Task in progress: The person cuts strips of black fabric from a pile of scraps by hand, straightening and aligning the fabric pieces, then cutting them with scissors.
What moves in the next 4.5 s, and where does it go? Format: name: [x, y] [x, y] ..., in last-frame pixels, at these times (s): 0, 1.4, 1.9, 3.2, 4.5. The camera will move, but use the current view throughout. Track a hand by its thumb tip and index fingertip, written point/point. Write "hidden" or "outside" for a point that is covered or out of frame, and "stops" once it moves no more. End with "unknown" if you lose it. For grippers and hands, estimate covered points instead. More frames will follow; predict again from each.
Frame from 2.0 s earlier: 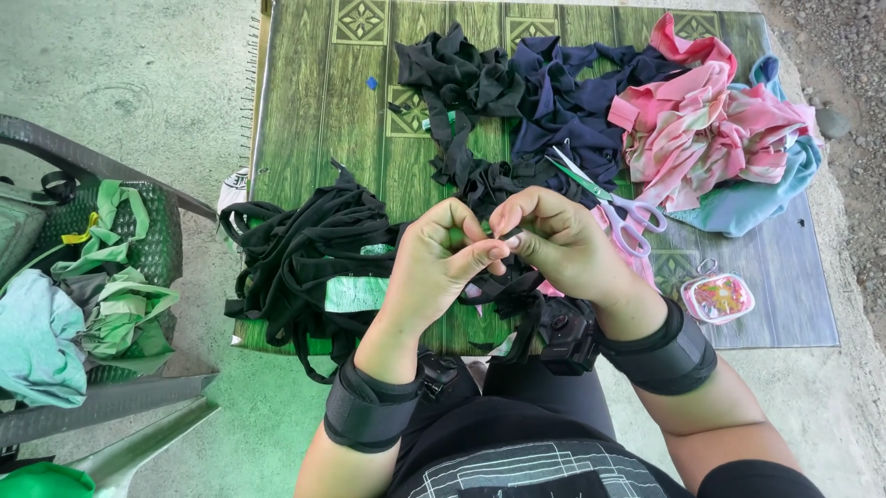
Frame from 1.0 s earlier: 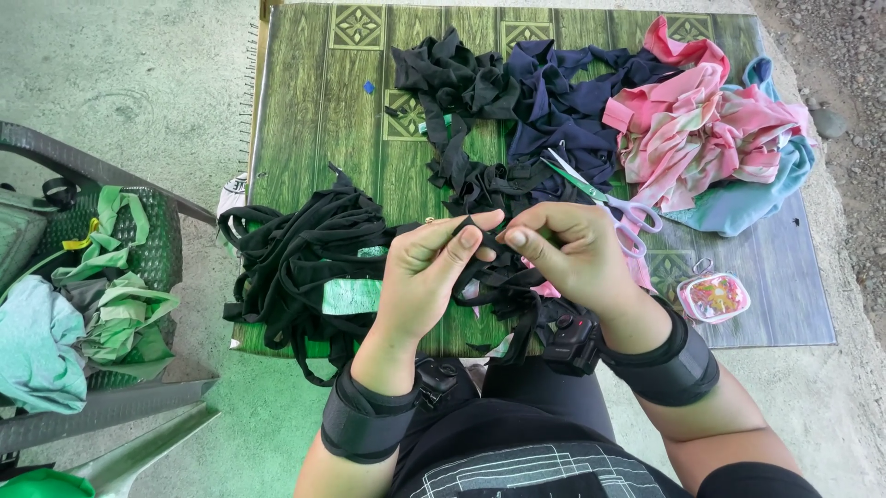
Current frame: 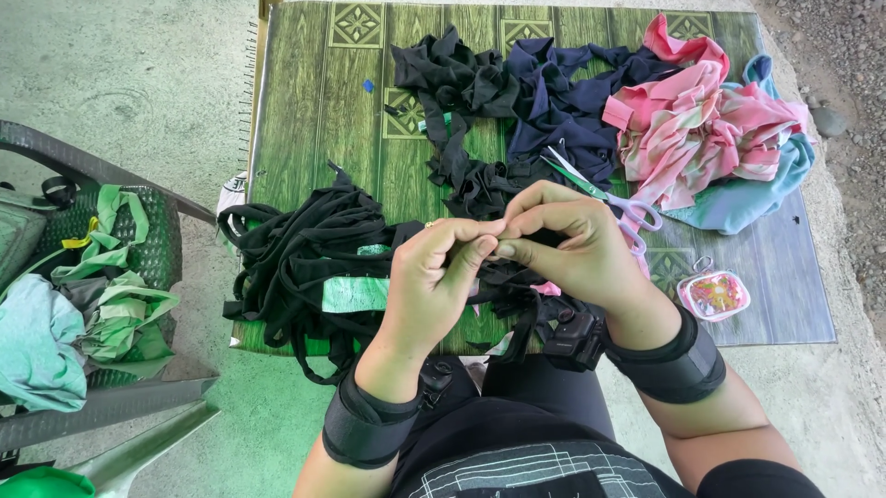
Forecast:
long black fabric strip: [496, 249] [500, 247] [494, 247] [454, 269] [538, 228]
left hand: [496, 244]/[499, 229] [492, 257]/[490, 230] [484, 241]/[495, 223] [434, 213]/[394, 214] [489, 231]/[484, 221]
right hand: [509, 246]/[511, 238] [501, 250]/[502, 227] [506, 259]/[516, 255] [514, 274]/[499, 249] [608, 166]/[656, 198]

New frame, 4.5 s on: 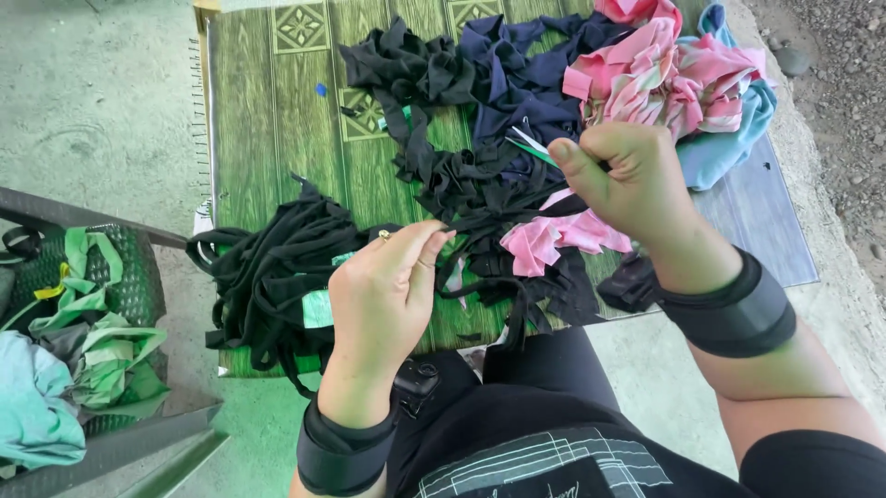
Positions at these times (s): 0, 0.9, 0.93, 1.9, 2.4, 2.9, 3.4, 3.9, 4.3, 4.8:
long black fabric strip: [491, 220] [386, 198] [383, 193] [422, 182] [472, 230] [391, 211] [406, 209] [461, 215] [544, 147] [568, 151]
scissors with lavender handles: [551, 160] [591, 172] [596, 169] [482, 233] [546, 124] [494, 248] [496, 216] [538, 143] stops
left hand: [437, 231]/[433, 222] [390, 210]/[383, 188] [388, 207]/[380, 185] [424, 184]/[418, 171] [483, 237]/[477, 214] [404, 205]/[396, 196] [425, 204]/[418, 194] [465, 215]/[456, 193] [421, 257]/[409, 244] [323, 229]/[332, 247]
right hand: [555, 145]/[609, 171] [623, 203]/[629, 196] [633, 203]/[637, 194] [519, 292]/[490, 262] [495, 216]/[513, 176] [516, 306]/[507, 257] [518, 262]/[522, 245] [479, 217]/[462, 183] outside/[738, 39] [856, 27]/[847, 54]

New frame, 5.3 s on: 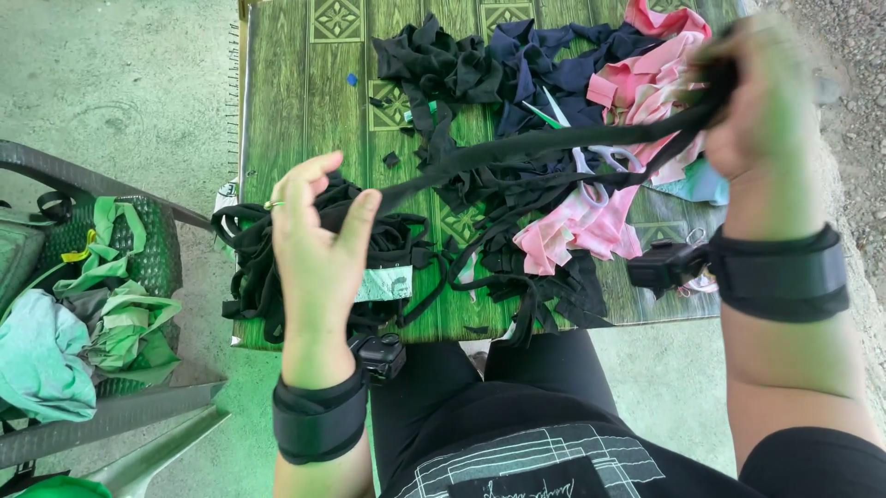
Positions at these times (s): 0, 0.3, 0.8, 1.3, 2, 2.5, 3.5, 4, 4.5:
long black fabric strip: [533, 144] [487, 199] [489, 155] [444, 189] [440, 186] [398, 189] [434, 175] [446, 155] [471, 198]
left hand: [386, 197]/[349, 175] [471, 225]/[457, 193] [86, 247]/[154, 262] [413, 212]/[413, 185] [95, 243]/[150, 255] [234, 206]/[296, 211] [384, 185]/[395, 184] [268, 191]/[255, 232] [480, 226]/[473, 176]
right hand: [763, 34]/[729, 60] [491, 203]/[496, 200] [719, 29]/[720, 33] [462, 203]/[442, 178] [601, 124]/[607, 125] [523, 199]/[500, 185] [509, 198]/[484, 186] [609, 109]/[593, 114] [491, 208]/[459, 189]

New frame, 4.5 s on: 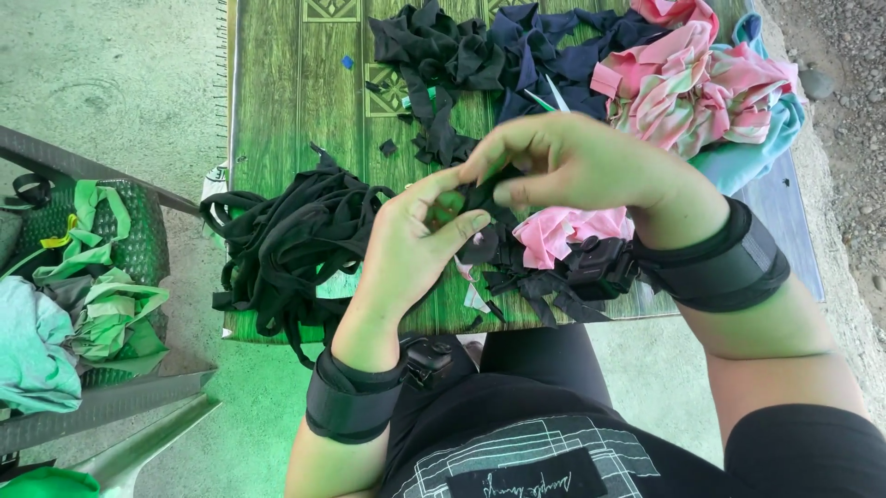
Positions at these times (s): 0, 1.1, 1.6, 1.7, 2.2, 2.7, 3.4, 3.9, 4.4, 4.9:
long black fabric strip: [480, 191] [384, 139] [470, 117] [479, 108] [511, 136] [393, 252] [400, 207] [502, 202] [506, 200] [452, 203]
left hand: [488, 220]/[482, 167] [371, 175]/[375, 174] [416, 275]/[411, 258] [388, 240]/[369, 238] [278, 205]/[288, 195] [279, 258]/[306, 262] [283, 200]/[289, 251] [488, 215]/[493, 202] [466, 237]/[495, 183] [435, 198]/[442, 192]
right hand: [502, 202]/[468, 182] [408, 113]/[422, 105] unknown

